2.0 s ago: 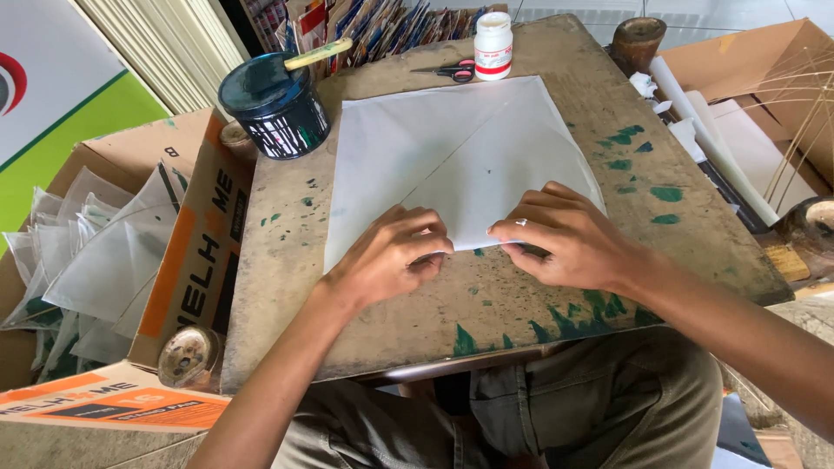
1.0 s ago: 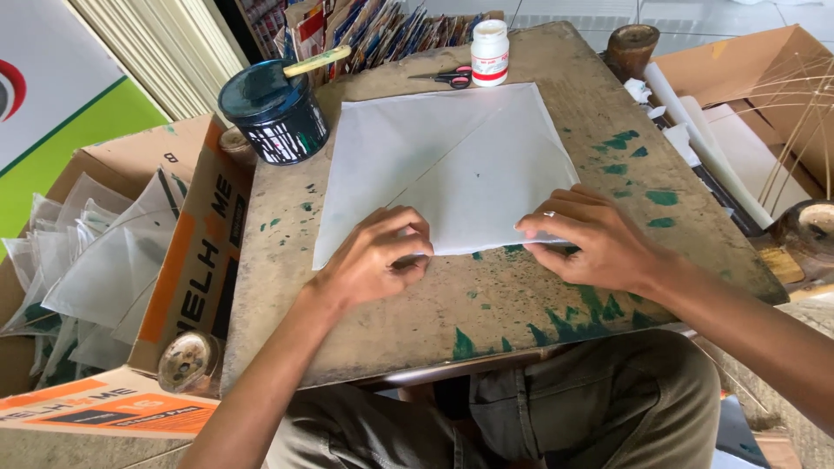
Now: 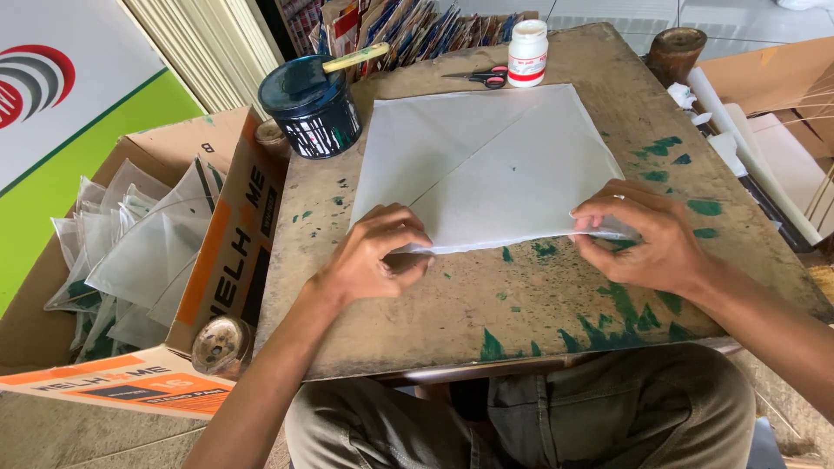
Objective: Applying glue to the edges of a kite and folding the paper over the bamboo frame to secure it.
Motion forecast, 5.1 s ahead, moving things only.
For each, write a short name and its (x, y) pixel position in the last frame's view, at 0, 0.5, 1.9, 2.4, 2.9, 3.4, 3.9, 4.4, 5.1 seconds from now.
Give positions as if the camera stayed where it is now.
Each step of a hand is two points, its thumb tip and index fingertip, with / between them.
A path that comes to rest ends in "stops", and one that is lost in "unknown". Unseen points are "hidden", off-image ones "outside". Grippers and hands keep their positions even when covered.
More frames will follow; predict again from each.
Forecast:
left hand: (429, 260)/(430, 251) (435, 258)/(435, 251) (419, 256)/(433, 266) (416, 254)/(443, 255) (417, 252)/(444, 253) (410, 252)/(438, 257) (390, 251)/(398, 257) (389, 255)/(407, 257) (384, 277)/(403, 256)
right hand: (575, 232)/(574, 220) (576, 227)/(573, 215) (574, 237)/(546, 239) (567, 246)/(550, 255) (507, 239)/(495, 228) (510, 233)/(494, 237) (511, 232)/(494, 240) (512, 241)/(491, 245) (516, 261)/(492, 264)

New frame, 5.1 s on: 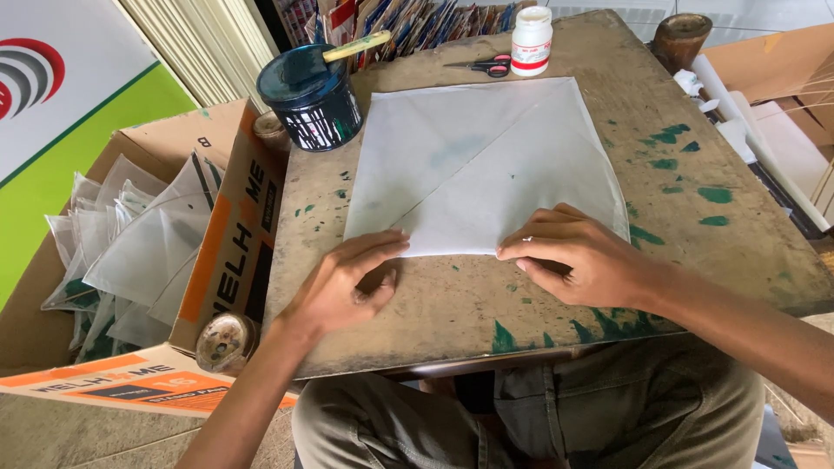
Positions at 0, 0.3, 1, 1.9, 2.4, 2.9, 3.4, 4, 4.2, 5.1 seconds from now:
white paper kite with bamboo frame: (482, 167) (482, 168) (483, 169) (495, 170) (496, 176) (499, 171) (502, 168) (498, 169) (503, 168) (505, 168)
left hand: (388, 275)/(408, 254) (391, 276)/(410, 262) (389, 278)/(404, 272) (405, 293)/(408, 239) (424, 300)/(416, 248) (539, 262)/(547, 247) (570, 250)/(583, 247) (570, 247)/(585, 247) (572, 247)/(584, 247) (582, 248)/(600, 250)
right hand: (525, 258)/(501, 261) (526, 266)/(504, 266) (527, 267)/(504, 263) (441, 296)/(412, 225) (533, 303)/(507, 224) (637, 264)/(610, 187) (630, 258)/(612, 200) (615, 251)/(599, 214) (619, 250)/(603, 219) (637, 253)/(633, 190)

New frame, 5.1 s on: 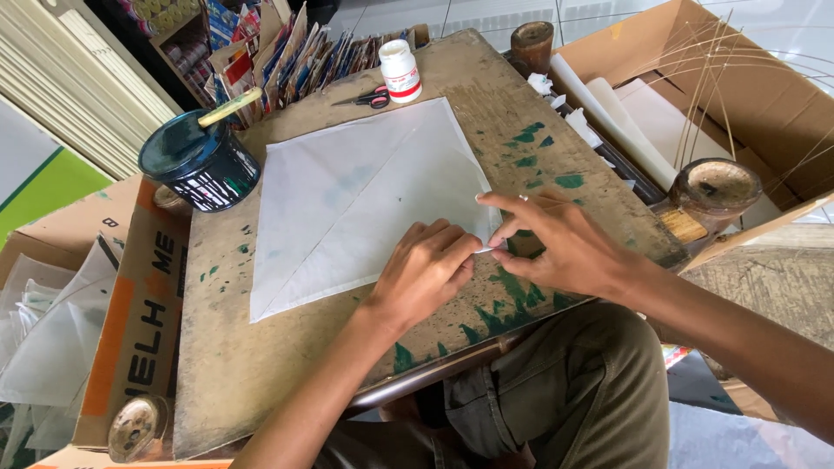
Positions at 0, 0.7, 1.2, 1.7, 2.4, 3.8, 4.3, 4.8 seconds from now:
white paper kite with bamboo frame: (370, 199) (374, 204) (375, 206) (372, 205) (364, 201) (375, 206) (377, 200) (393, 101)
left hand: (462, 255)/(476, 254) (466, 274)/(476, 273) (462, 282)/(487, 262) (433, 304)/(450, 242) (340, 329)/(348, 272) (374, 233)/(360, 179) (369, 224)/(364, 178) outside
right hand: (502, 251)/(476, 199) (516, 267)/(484, 213) (515, 278)/(480, 228) (489, 284)/(454, 232) (461, 282)/(431, 238) (445, 88)/(430, 70) (444, 74)/(436, 52) outside

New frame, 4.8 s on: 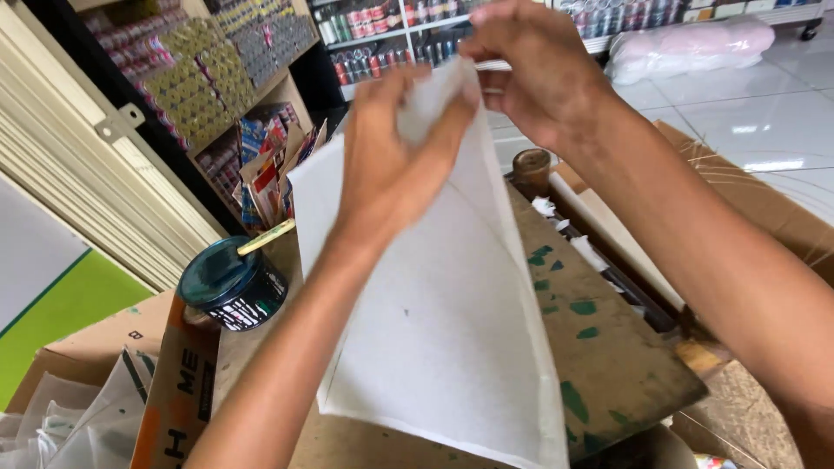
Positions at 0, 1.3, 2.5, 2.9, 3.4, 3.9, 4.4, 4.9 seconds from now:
white paper kite with bamboo frame: (433, 280) (382, 330) (442, 354) (435, 346) stops
left hand: (468, 97)/(435, 71) (250, 226)/(235, 209) (437, 227)/(444, 219) (434, 229)/(441, 225) (439, 228)/(444, 227) (439, 230)/(445, 228) (437, 234)/(447, 230) (425, 218)/(409, 212)
right hand: (467, 42)/(477, 25) (476, 189)/(488, 160) (447, 234)/(457, 202) (447, 229)/(458, 196) (463, 222)/(465, 191) (467, 215)/(462, 195) (463, 218)/(454, 196) (458, 220)/(449, 196)

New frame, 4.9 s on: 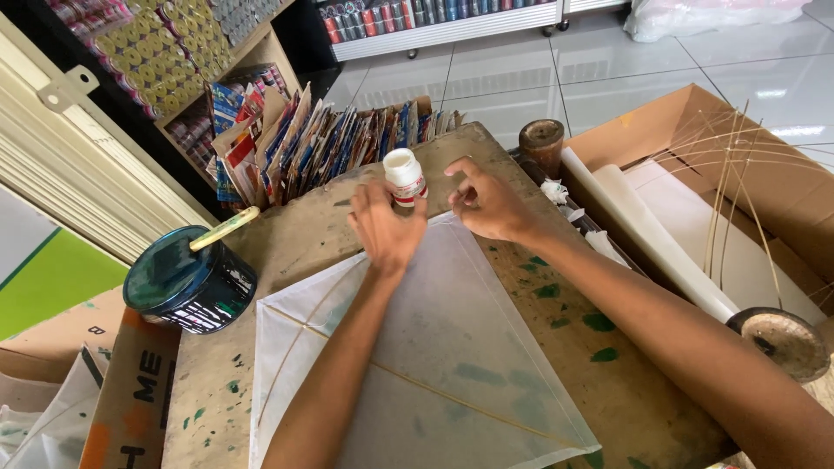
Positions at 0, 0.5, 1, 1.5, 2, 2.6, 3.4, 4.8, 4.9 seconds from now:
white glue jar with red label: (405, 177) (404, 173) (396, 211) (403, 217) (406, 218) (408, 220) (407, 221) (404, 220) (395, 219)
left hand: (416, 203)/(396, 196) (420, 190)/(392, 163) (410, 236)/(395, 197) (410, 241)/(403, 201) (410, 242)/(409, 206) (415, 242)/(410, 209) (410, 243)/(406, 207) (410, 244)/(399, 212) (405, 241)/(388, 211)
right hand: (456, 206)/(445, 177) (456, 202)/(441, 167) (422, 249)/(417, 228) (425, 252)/(428, 239) (427, 252)/(435, 241) (426, 251)/(438, 241) (424, 254)/(431, 241) (422, 254)/(419, 240) (425, 252)/(414, 232)

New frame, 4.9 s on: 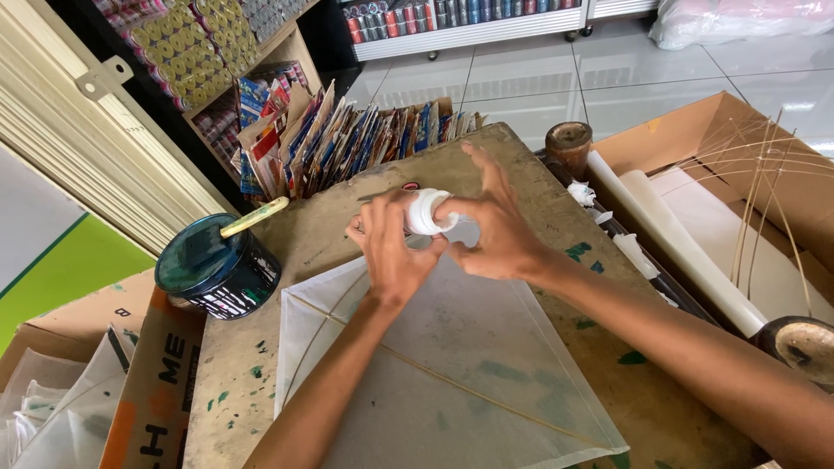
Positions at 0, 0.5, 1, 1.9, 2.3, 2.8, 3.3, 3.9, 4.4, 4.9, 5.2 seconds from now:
white glue jar with red label: (424, 211) (402, 200) stops
left hand: (431, 235)/(416, 203) (420, 220)/(388, 189) (442, 235)/(449, 222) (462, 240)/(474, 221) (460, 239)/(472, 220) (461, 240)/(474, 219) (459, 238)/(477, 222) (463, 239)/(475, 222) stops
right hand: (452, 246)/(441, 225) (485, 230)/(463, 198) (499, 205)/(493, 211) (490, 205)/(469, 203) (490, 204)/(468, 200) (500, 213)/(475, 203) (501, 222)/(478, 217) (502, 228)/(476, 216) (501, 235)/(476, 220) (510, 245)/(485, 234) (511, 254)/(489, 244)

